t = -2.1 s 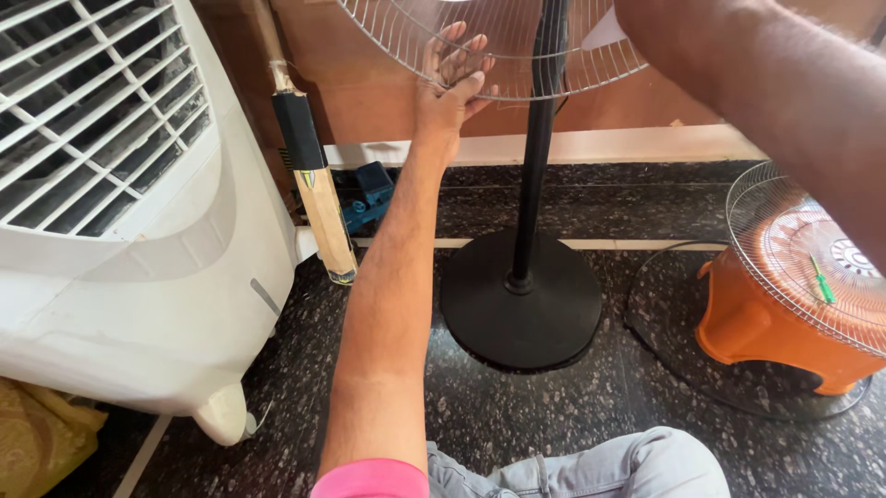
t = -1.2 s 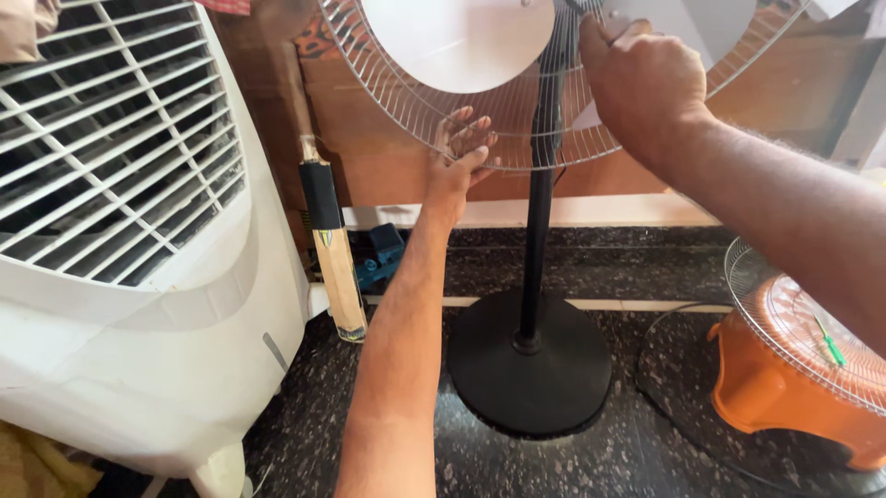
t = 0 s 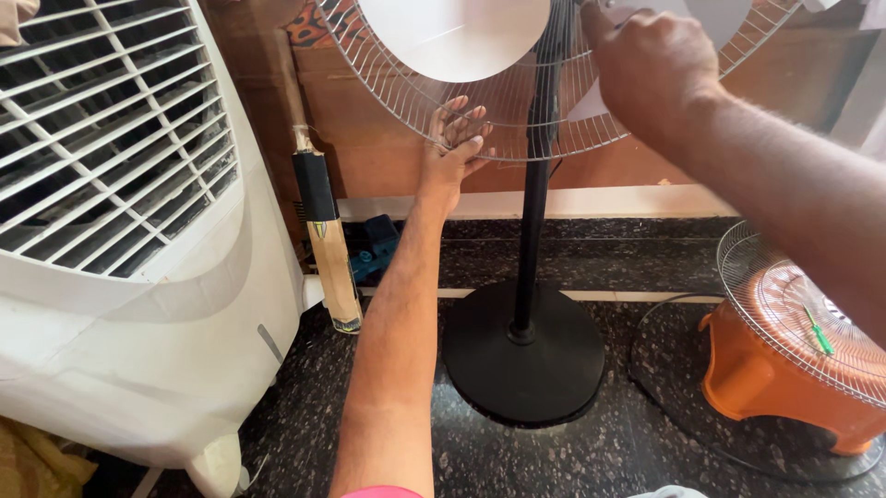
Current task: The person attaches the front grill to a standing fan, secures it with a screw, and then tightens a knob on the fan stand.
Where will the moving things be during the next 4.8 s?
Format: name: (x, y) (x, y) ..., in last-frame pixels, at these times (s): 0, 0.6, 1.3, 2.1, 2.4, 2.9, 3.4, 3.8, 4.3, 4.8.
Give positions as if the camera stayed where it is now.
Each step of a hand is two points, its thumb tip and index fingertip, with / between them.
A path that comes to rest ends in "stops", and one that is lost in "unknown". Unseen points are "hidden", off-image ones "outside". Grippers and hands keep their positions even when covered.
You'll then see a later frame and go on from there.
right hand: (626, 55)/outside (615, 58)/(611, 13) (621, 64)/(611, 17) (639, 78)/(628, 66) (638, 81)/(629, 66) (639, 85)/(635, 64) (632, 84)/(634, 56) (630, 73)/(635, 54) (622, 71)/(625, 64) (626, 44)/(614, 21)

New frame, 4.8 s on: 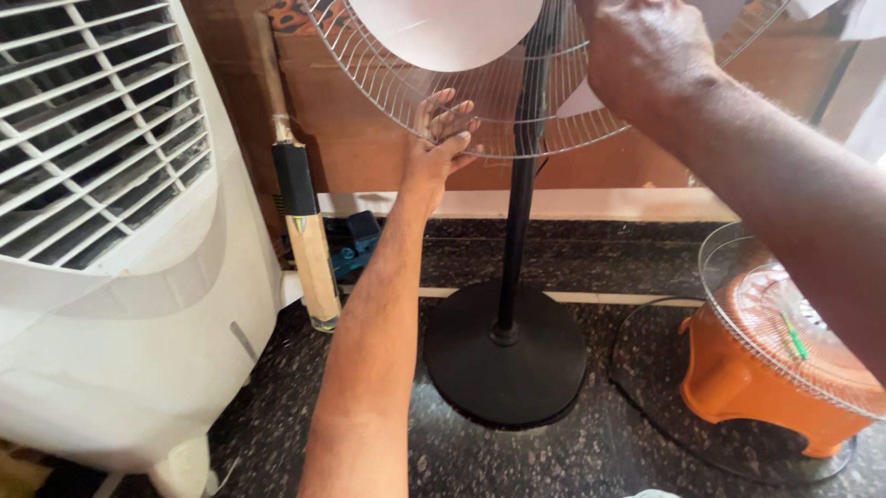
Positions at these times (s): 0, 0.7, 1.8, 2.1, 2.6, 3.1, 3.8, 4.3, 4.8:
blue-handled screwdriver: hidden outside outside outside outside (573, 21) (570, 43) (583, 26) (583, 3)
left hand: (468, 138)/(449, 94) (465, 135)/(448, 91) (466, 136)/(448, 93) (468, 138)/(449, 96) (466, 139)/(449, 99) (466, 139)/(451, 106) (463, 138)/(466, 129) (522, 195)/(513, 186) (485, 174)/(525, 110)
right hand: (615, 43)/(603, 18) (610, 39)/outside (618, 25)/outside (615, 35)/(590, 8) (614, 49)/outside (613, 75)/(583, 15) (601, 92)/(579, 38) (613, 93)/(598, 25) (613, 61)/(607, 13)

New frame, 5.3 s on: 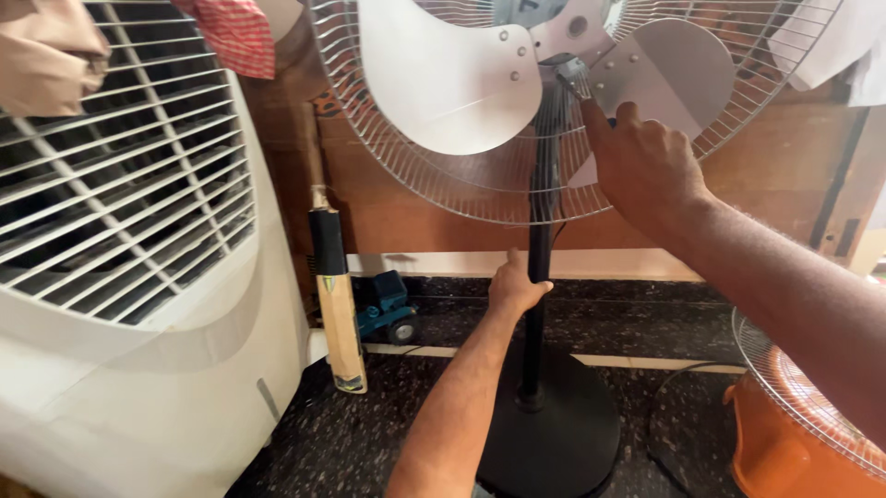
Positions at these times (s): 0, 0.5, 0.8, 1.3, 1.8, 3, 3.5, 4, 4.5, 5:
blue-handled screwdriver: (581, 97) (581, 109) (583, 119) (577, 164) (537, 200) (533, 201) (529, 205) (522, 211) stops
left hand: (547, 285)/(516, 254) (550, 287)/(524, 264) (552, 289)/(528, 256) (562, 267)/(518, 229) (487, 208)/(487, 196) (487, 179)/(488, 192) (441, 131)/(452, 139) (504, 215)/(497, 181) (570, 212)/(564, 185) (509, 200)/(502, 170)
right hand: (616, 150)/(600, 103) (616, 163)/(596, 108) (615, 168)/(597, 115) (590, 193)/(590, 163) (541, 220)/(548, 202) (536, 222)/(549, 215) (533, 224)/(550, 219) (534, 230)/(549, 216) (540, 238)/(546, 222) (535, 237)/(544, 211)

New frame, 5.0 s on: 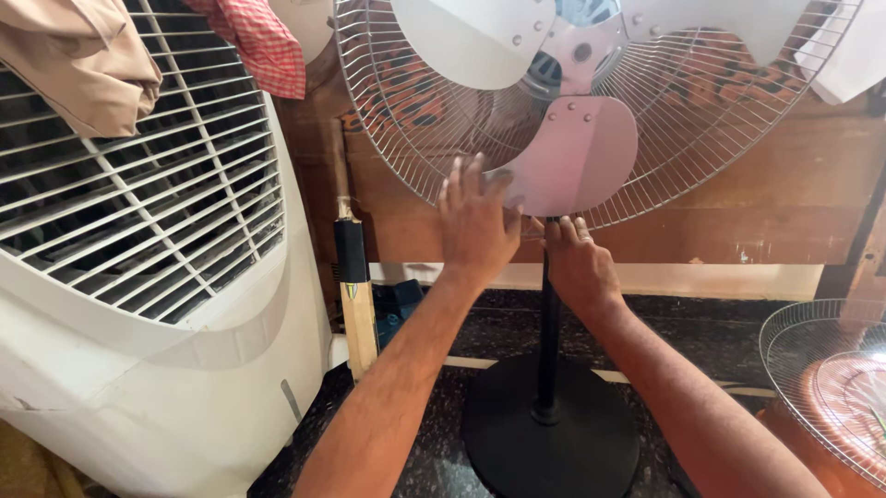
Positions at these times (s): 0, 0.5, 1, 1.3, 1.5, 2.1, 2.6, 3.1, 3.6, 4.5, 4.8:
left hand: (519, 208)/(512, 180) (612, 233)/(628, 206) (591, 226)/(613, 187) (566, 228)/(581, 191) (541, 222)/(557, 184) (523, 215)/(534, 197) (479, 178)/(463, 110) (437, 164)/(352, 121) (507, 186)/(488, 150) (449, 156)/(435, 116) (425, 157)/(360, 125)
right hand: (547, 244)/(556, 218) (550, 251)/(551, 219) (559, 254)/(562, 243) (558, 247)/(562, 230) stops

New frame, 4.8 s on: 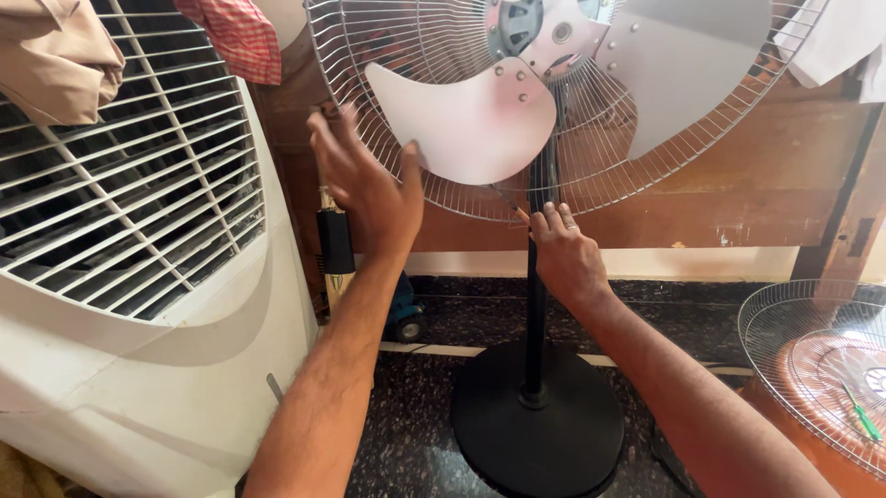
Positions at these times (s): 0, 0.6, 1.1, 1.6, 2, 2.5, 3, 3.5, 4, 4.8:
blue-handled screwdriver: (523, 216) (554, 192) (585, 175) (588, 120) (583, 110) (577, 104) (577, 103) (567, 98) (564, 92) (570, 88)
left hand: (409, 144)/(341, 110) (440, 194)/(435, 182) (485, 221)/(477, 202) (487, 214)/(488, 207) (489, 215)/(490, 209) (490, 214)/(490, 209) (490, 214)/(490, 208) (493, 211)/(491, 206) (503, 203)/(488, 178) (506, 210)/(493, 183)
right hand: (534, 234)/(542, 218) (565, 213)/(572, 204) (592, 198)/(595, 177) (601, 160)/(592, 118) (605, 150)/(588, 108) (601, 144)/(591, 109) (599, 140)/(586, 101) (592, 144)/(583, 104) (581, 137)/(579, 102) (598, 130)/(580, 90)

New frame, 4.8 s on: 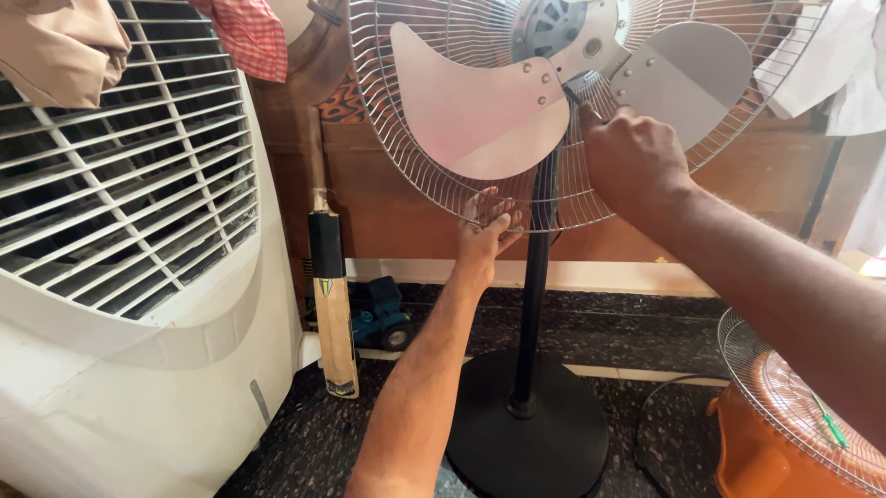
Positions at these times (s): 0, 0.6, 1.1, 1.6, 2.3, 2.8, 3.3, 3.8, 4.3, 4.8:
blue-handled screwdriver: (580, 104) (588, 114) (580, 105) (594, 107) (590, 112) (588, 120) (604, 141) (600, 131) stops
left hand: (507, 220)/(495, 192) (508, 220)/(497, 192) (507, 219)/(495, 191) (504, 219)/(494, 192) (595, 149)/(623, 156) (601, 128)/(619, 143) (593, 120)/(610, 133) (588, 126)/(611, 126) (593, 132)/(600, 142) (589, 137)/(606, 134)
right hand: (606, 145)/(588, 106) (596, 126)/(595, 121) (603, 143)/(595, 105) (604, 128)/(595, 108) (623, 70)/(622, 61) (618, 80)/(616, 68) (601, 173)/(627, 141) (646, 166)/(613, 146) (641, 180)/(605, 161) (644, 183)/(617, 158)

